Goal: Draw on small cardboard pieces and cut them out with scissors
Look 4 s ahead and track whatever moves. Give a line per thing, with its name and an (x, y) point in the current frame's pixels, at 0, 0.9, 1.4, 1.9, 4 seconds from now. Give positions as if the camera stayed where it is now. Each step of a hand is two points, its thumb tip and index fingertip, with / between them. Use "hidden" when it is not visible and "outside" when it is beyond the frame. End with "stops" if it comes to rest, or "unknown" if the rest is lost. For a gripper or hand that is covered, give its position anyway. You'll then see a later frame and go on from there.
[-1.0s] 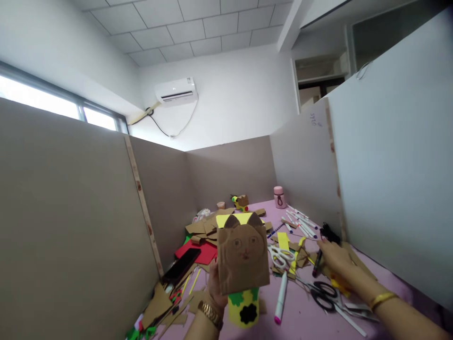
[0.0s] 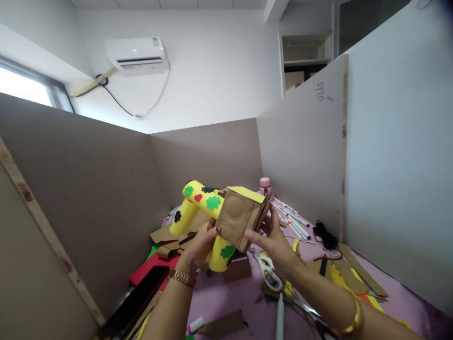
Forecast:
yellow cardboard animal with large cat face: (225, 221) (257, 190) (257, 192) stops
white marker with pink end: (280, 319) (280, 319) (280, 319) (280, 319) outside
left hand: (221, 227)/(229, 212) (210, 268)/(198, 256) unknown
right hand: (248, 229)/(266, 197) (259, 188)/(266, 181) (260, 192)/(266, 184) unknown

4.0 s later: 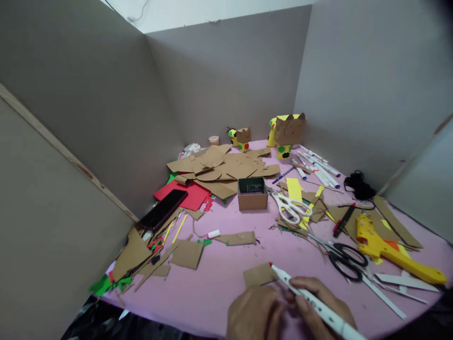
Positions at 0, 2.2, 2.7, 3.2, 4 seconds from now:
white marker with pink end: (317, 305) (340, 280) hidden hidden (318, 271)
right hand: (295, 294)/(292, 289) (316, 258)/(307, 248) unknown

